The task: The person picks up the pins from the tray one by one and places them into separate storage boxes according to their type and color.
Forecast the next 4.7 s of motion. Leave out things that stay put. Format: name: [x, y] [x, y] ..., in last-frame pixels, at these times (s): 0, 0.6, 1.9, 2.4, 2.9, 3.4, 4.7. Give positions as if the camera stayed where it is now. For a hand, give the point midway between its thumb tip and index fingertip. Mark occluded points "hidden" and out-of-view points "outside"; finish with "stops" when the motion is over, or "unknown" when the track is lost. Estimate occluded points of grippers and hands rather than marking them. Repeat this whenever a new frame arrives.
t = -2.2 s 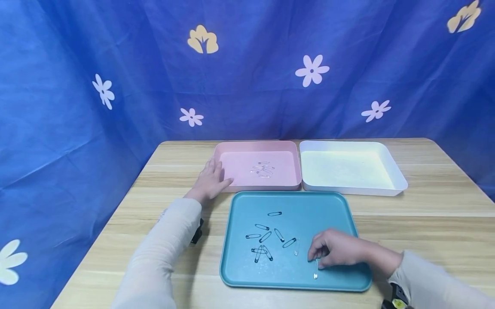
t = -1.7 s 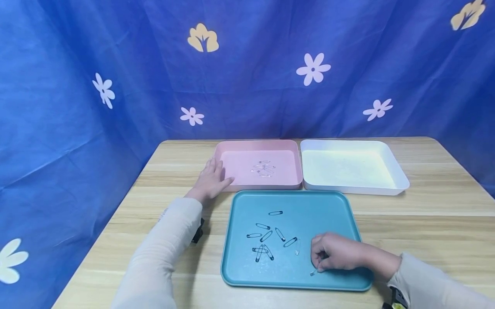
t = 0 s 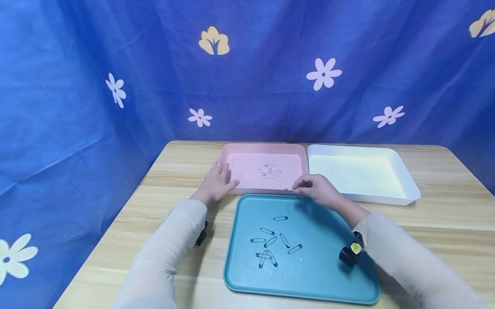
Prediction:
silver safety pin: [290, 190] [275, 178] [265, 173] hidden hidden hidden hidden
right hand: [281, 191] [266, 178] [255, 174] [260, 173] [268, 183] [278, 202] [291, 249]

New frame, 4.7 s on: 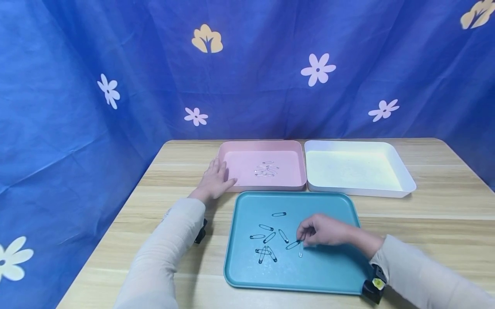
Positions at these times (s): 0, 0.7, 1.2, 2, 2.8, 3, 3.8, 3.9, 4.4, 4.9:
silver safety pin: [302, 251] [302, 255] [301, 249] [279, 201] [264, 169] [260, 167] [259, 170] [259, 170] hidden hidden
right hand: [290, 245] [294, 254] [293, 246] [271, 201] [254, 171] [252, 169] [250, 169] [250, 169] [251, 167] [258, 167]

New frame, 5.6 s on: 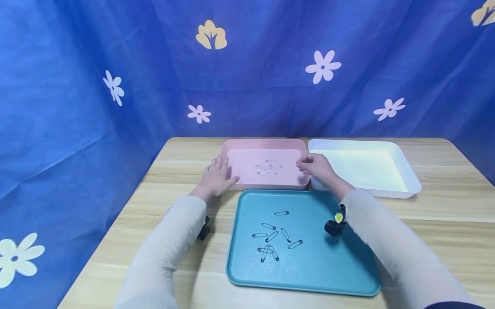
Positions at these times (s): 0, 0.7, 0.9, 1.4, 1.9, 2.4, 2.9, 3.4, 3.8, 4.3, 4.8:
black safety pin: [282, 213] [282, 213] [282, 213] [282, 213] [282, 213] [282, 213] [283, 215] [285, 217] [289, 227] [291, 228] [292, 222]
left hand: [219, 166] [230, 171] [239, 179] [259, 197] [268, 205] [269, 215] [267, 217] [267, 219] [267, 219] [274, 224] [274, 219]
right hand: [285, 164] [324, 168] [341, 168] [373, 172] [385, 173] stops

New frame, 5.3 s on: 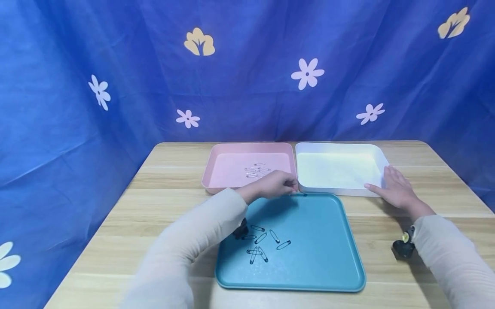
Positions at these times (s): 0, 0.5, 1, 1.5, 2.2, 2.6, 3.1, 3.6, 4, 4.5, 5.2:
black safety pin: [302, 193] [322, 177] [335, 173] [332, 181] stops
left hand: [283, 194] [305, 177] [318, 174] [316, 180] [313, 175] [311, 175] [291, 188] [264, 209] [245, 222] [246, 228] [243, 228]

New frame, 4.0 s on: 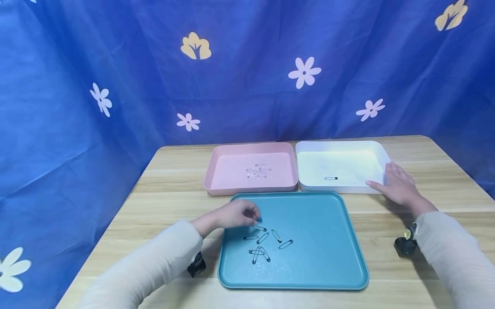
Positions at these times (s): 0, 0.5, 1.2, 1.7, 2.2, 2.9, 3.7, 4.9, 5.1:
black safety pin: [260, 228] [261, 228] [260, 228] [271, 212] [296, 187] [325, 173] stops
left hand: [245, 222] [246, 227] [244, 228] [255, 214] [280, 189] [309, 174] [312, 174] [308, 172] [303, 177]

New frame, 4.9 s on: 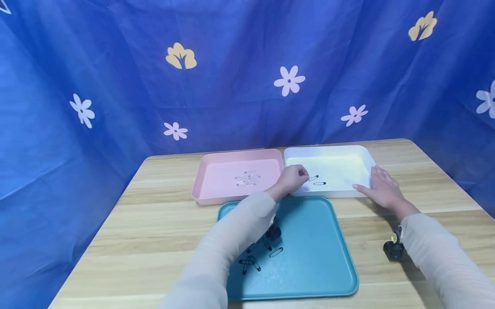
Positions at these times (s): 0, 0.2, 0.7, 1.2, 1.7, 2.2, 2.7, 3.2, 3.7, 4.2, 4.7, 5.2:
black safety pin: [268, 245] [268, 245] [268, 245] [268, 245] [268, 245] [267, 244] [268, 244] [274, 227] [295, 203] [310, 185] [318, 179] [319, 179]
left hand: [296, 177] [291, 182] [272, 195] [259, 213] [255, 234] [254, 242] [252, 244] [257, 228] [279, 202] [294, 185] [301, 177] [304, 176]

